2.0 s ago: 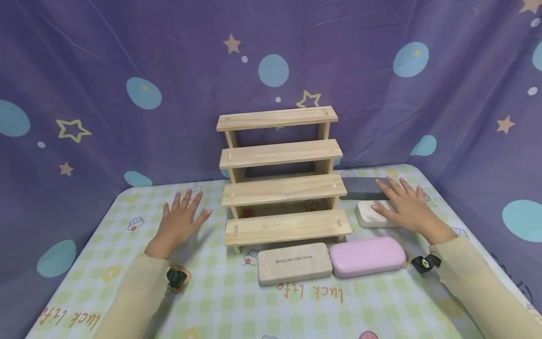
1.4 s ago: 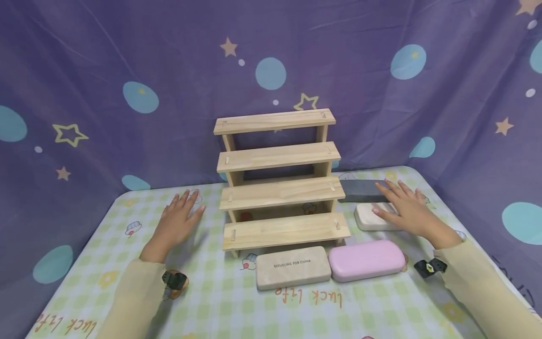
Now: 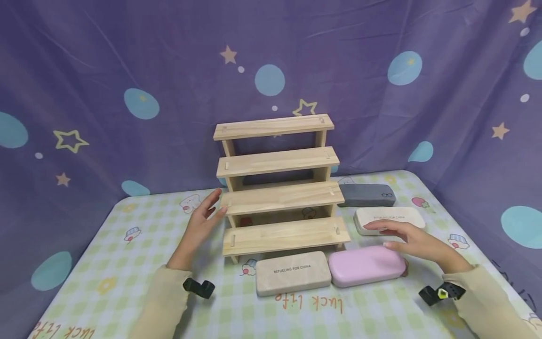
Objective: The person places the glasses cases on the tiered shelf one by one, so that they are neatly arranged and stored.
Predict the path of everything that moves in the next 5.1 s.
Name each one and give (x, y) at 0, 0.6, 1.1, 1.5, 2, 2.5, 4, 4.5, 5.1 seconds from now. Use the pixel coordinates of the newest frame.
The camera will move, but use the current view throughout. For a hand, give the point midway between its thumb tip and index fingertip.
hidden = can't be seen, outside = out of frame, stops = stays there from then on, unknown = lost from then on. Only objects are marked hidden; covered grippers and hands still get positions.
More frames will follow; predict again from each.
pink glasses case: (368, 266) (368, 266) (368, 266) (368, 266) (366, 265) (366, 265) (363, 239) (347, 216) (328, 184)
right hand: (369, 235) (375, 249) (374, 256) (375, 258) (375, 262) (374, 262) (372, 235) (356, 211) (337, 178)

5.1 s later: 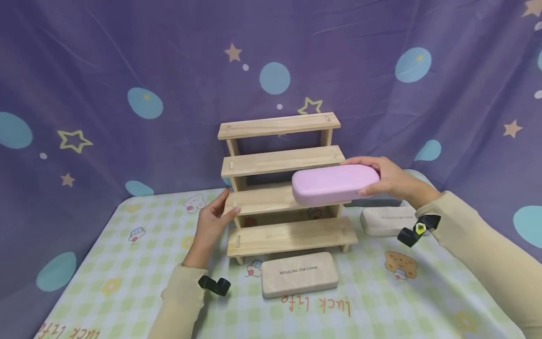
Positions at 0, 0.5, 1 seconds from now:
pink glasses case: (335, 184) (317, 161) (302, 137)
right hand: (344, 178) (325, 155) (311, 132)

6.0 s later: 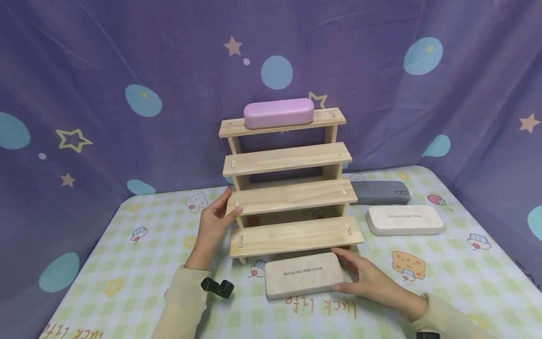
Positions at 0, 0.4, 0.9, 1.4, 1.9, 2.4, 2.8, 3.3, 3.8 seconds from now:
beige glasses case: (304, 275) (304, 275) (302, 280) (305, 278) (315, 219) (306, 164) (295, 148) (283, 150) (281, 151)
right hand: (325, 266) (317, 270) (315, 276) (320, 268) (332, 213) (322, 159) (310, 143) (296, 143) (293, 144)

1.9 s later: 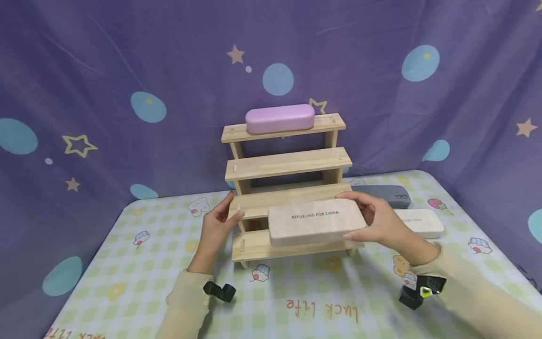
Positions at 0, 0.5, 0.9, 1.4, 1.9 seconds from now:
beige glasses case: (316, 221) (307, 167) (296, 153) (285, 154) (282, 155)
right hand: (333, 216) (322, 163) (311, 148) (297, 148) (294, 149)

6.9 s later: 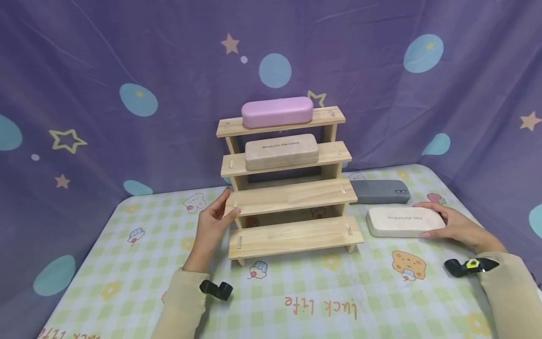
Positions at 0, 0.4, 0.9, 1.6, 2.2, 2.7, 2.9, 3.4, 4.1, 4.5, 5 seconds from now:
white glasses case: (406, 221) (409, 221) (407, 220) (399, 211) (358, 198) (326, 193) (313, 193) (291, 194) (284, 193) stops
right hand: (413, 220) (416, 220) (415, 218) (408, 207) (367, 197) (335, 190) (322, 189) (300, 189) (291, 187) stops

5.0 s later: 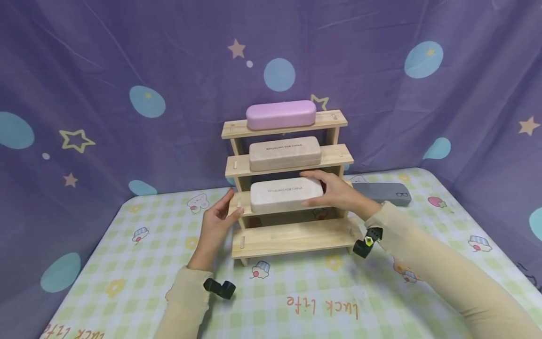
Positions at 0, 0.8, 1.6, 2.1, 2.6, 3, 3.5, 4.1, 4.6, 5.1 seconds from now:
right hand: (296, 188) (339, 193) (385, 190) (384, 188) (384, 185) (381, 184) (380, 187) (379, 189) stops

